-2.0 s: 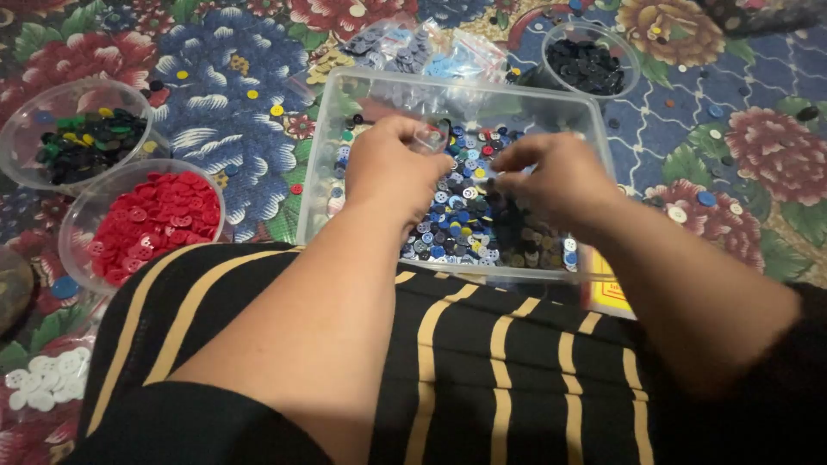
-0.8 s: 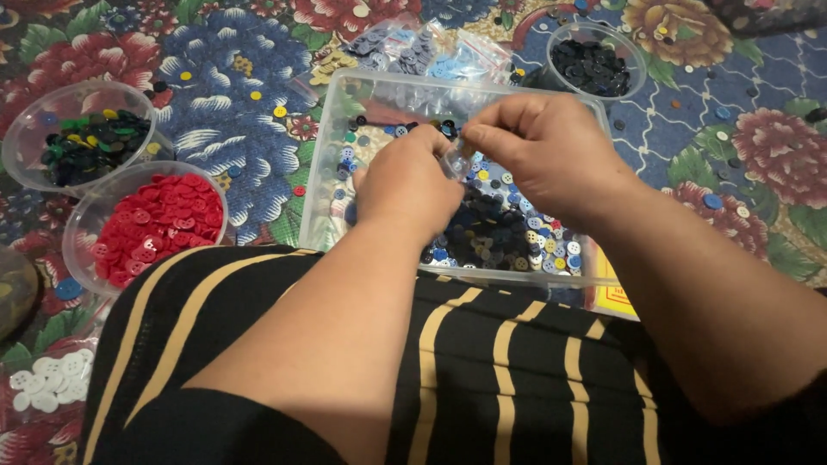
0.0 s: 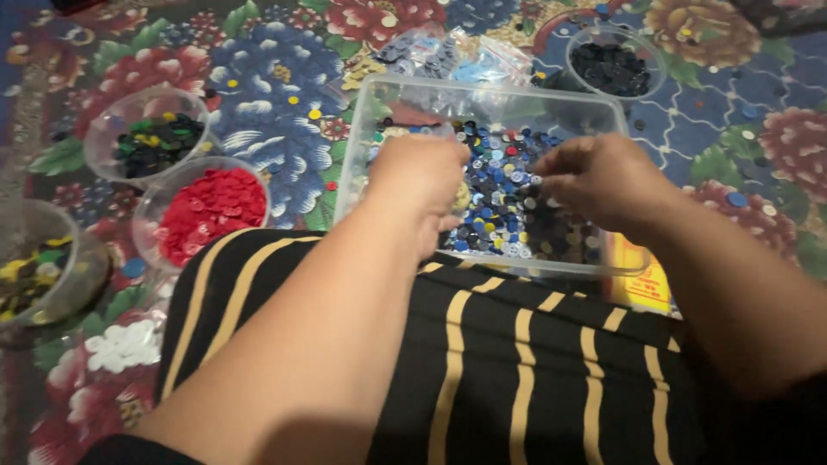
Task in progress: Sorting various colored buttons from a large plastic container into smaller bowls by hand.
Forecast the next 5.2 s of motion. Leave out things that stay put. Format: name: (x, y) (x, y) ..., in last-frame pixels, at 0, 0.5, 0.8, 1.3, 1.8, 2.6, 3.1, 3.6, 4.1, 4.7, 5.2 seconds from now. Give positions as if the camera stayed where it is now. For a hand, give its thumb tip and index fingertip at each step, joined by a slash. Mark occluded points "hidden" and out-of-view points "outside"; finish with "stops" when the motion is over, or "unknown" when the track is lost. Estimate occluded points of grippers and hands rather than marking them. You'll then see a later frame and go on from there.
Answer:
small zip bag of beige buttons: (457, 187) (465, 166) (487, 177) (486, 177) (487, 177) (481, 174) stops
left hand: (464, 150)/(447, 145) (472, 178)/(469, 169) (485, 205)/(483, 177) (488, 202)/(486, 176) (484, 202)/(486, 176) (483, 199)/(485, 175) (491, 209)/(483, 193) (469, 197)/(468, 184) (469, 198)/(470, 185) stops
right hand: (538, 195)/(532, 185) (534, 176)/(526, 178) (523, 163)/(522, 159) (516, 169)/(511, 159) (523, 162)/(507, 157) (523, 171)/(526, 176) (498, 177)/(501, 181) (515, 216)/(508, 193) (550, 199)/(544, 186) (526, 192)/(528, 188) (531, 183)/(534, 182)

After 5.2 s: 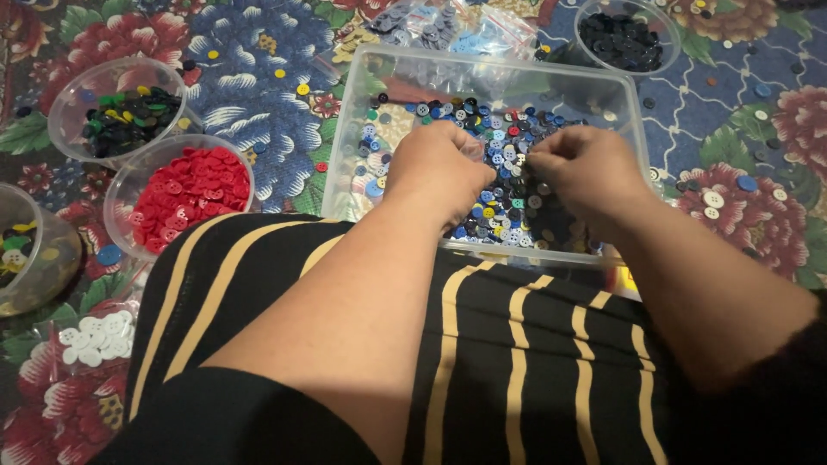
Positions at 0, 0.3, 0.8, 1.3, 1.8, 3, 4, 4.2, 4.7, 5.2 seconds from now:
small zip bag of beige buttons: (481, 152) (479, 155) (481, 158) (484, 161) (488, 153) (495, 158) (491, 158) (493, 157) (505, 153) (468, 166)
beige button: hidden hidden hidden hidden hidden hidden hidden (569, 147) (526, 133) (544, 126)
left hand: (476, 181)/(474, 162) (476, 184)/(474, 166) (483, 188)/(483, 175) (477, 180)/(482, 168) (493, 177)/(470, 147) (489, 175)/(483, 172) (491, 177)/(480, 169) (493, 177)/(482, 170) (504, 178)/(490, 167) (480, 119)/(474, 145)
right hand: (534, 164)/(536, 162) (497, 152)/(505, 147) (486, 172)/(483, 197) (495, 178)/(495, 185) (494, 136)/(493, 161) (601, 185)/(596, 165) (570, 181)/(570, 180) (587, 159)/(585, 146) (539, 138)/(526, 127) (556, 124)/(546, 125)

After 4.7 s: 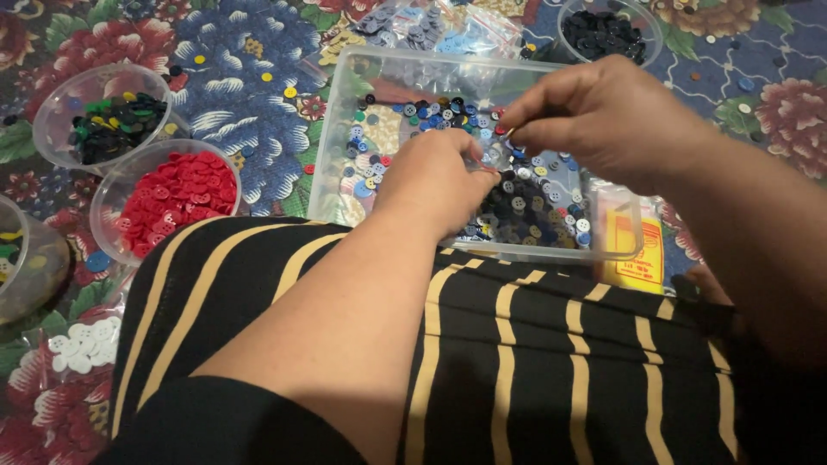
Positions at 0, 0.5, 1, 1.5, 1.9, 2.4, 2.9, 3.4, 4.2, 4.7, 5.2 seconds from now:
small zip bag of beige buttons: (488, 155) (452, 169) (479, 159) (470, 156) (472, 161) (476, 156) (483, 166) (485, 180) (483, 166) stops
beige button: (508, 134) (525, 127) (501, 132) hidden hidden hidden hidden hidden hidden hidden hidden
beige button: hidden hidden hidden hidden (525, 158) (518, 165) (491, 145) hidden hidden hidden hidden
left hand: (488, 180)/(474, 169) (462, 122)/(458, 148) (485, 180)/(475, 160) (477, 173)/(466, 162) (475, 183)/(466, 173) (476, 189)/(469, 179) (479, 197)/(471, 190) (482, 204)/(476, 185) (478, 180)/(474, 185) (481, 180)/(472, 186) (484, 189)/(477, 188)
right hand: (521, 139)/(507, 128) (537, 125)/(528, 126) (518, 131)/(501, 125) (543, 210)/(540, 203) (516, 175)/(522, 194) (524, 152)/(527, 152) (499, 146)/(498, 136) (490, 178)/(491, 172) (545, 176)/(537, 164) (565, 240)/(572, 230) (549, 192)/(558, 201)

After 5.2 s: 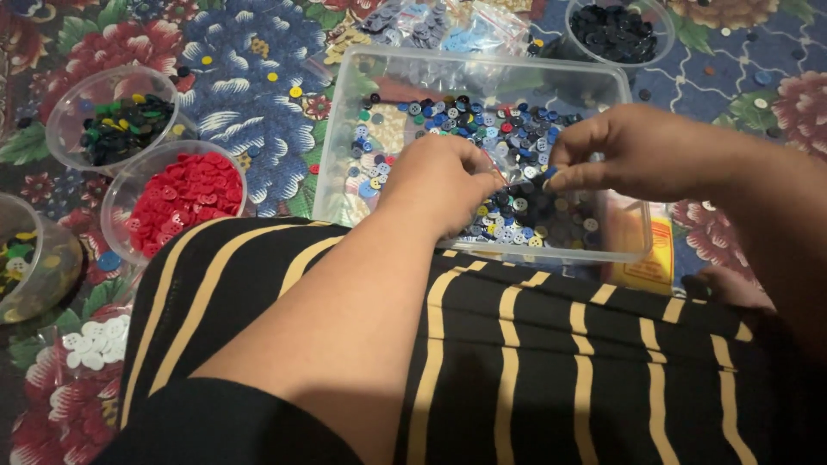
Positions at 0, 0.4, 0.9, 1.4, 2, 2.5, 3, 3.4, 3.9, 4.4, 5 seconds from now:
small zip bag of beige buttons: (492, 168) (496, 167) (495, 162) (497, 162) (498, 165) (496, 161) (488, 153) (451, 138) (472, 159) (480, 154) (482, 147)
left hand: (493, 185)/(486, 185) (498, 188)/(488, 186) (493, 178)/(484, 174) (492, 183)/(489, 171) (502, 182)/(487, 169) (495, 176)/(485, 174) (487, 169)/(473, 157) (448, 106)/(445, 108) (489, 150)/(476, 140) (484, 173)/(476, 151) (475, 161)/(467, 152)
right hand: (560, 188)/(570, 197) (555, 149)/(558, 168) (557, 181)/(552, 177) (540, 232)/(543, 226) (514, 161)/(517, 170) (599, 239)/(587, 210) (603, 131)/(587, 120) (623, 118)/(615, 101) (534, 180)/(531, 179) (505, 163)/(512, 169) (516, 135)/(520, 131)

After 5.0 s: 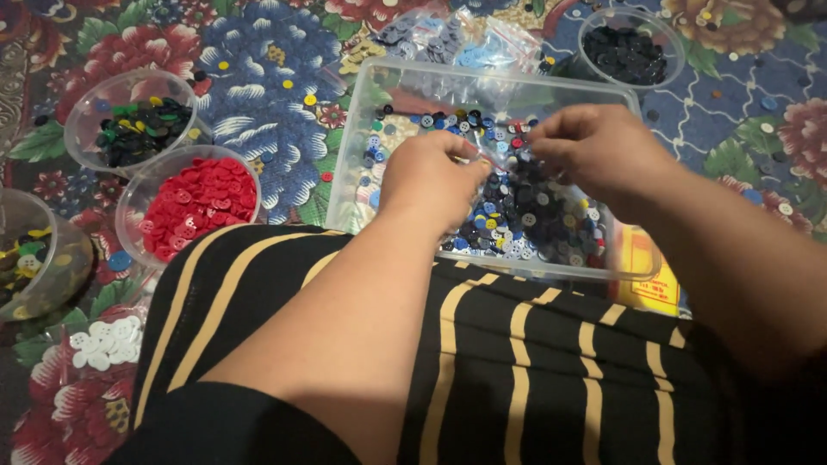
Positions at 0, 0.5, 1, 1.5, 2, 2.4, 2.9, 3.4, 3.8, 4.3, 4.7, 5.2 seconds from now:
small zip bag of beige buttons: (488, 160) (474, 143) (484, 149) (494, 162) (489, 172) (492, 174) (488, 201) (463, 166) (494, 205) (493, 215) (498, 201) (537, 34)
beige button: hidden hidden (529, 140) (496, 148) hidden hidden hidden hidden hidden hidden hidden hidden
left hand: (481, 174)/(474, 164) (485, 168)/(470, 161) (485, 167)/(472, 159) (487, 171)/(475, 158) (491, 152)/(495, 165) (495, 163)/(491, 147) (493, 168)/(491, 172) (427, 142)/(438, 139) (480, 175)/(489, 187) (484, 184)/(491, 193) (496, 168)/(494, 172) (459, 135)/(435, 139)
right hand: (522, 149)/(526, 146) (524, 171)/(512, 159) (537, 137)/(538, 139) (512, 146)/(507, 147) (519, 125)/(514, 139) (513, 156)/(505, 150) (515, 179)/(514, 167) (558, 149)/(560, 149) (511, 178)/(513, 178) (504, 184)/(509, 188) (510, 156)/(515, 166) (576, 34)/(566, 41)

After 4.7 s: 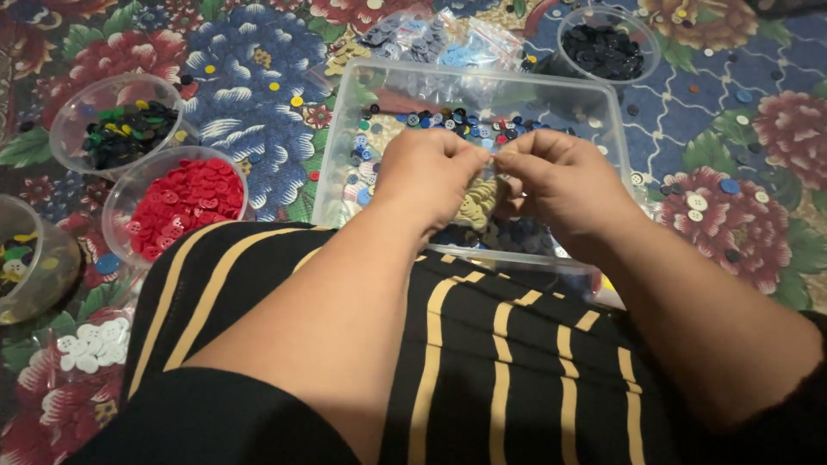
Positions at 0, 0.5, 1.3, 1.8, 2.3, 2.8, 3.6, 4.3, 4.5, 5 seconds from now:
small zip bag of beige buttons: (478, 196) (514, 32) (494, 40) stops
empty small clear zip bag: hidden hidden hidden hidden hidden hidden (520, 148) (514, 171) (494, 170) (492, 173)
left hand: (478, 164)/(477, 169) (442, 132)/(420, 136) (455, 192)/(468, 189) (465, 219)/(462, 220) (455, 200)/(444, 205) (487, 200)/(489, 211) (502, 173)/(490, 142) (516, 163)/(487, 181) (500, 157)/(487, 166) (500, 143)/(492, 161)
right hand: (492, 152)/(498, 162) (555, 31)/(545, 38) (525, 199)/(503, 180) (578, 160)/(565, 147) (625, 200)/(627, 192) (625, 184)/(622, 208) (539, 162)/(524, 150) (511, 161)/(516, 155) (484, 171)/(502, 171) (492, 150)/(504, 154)

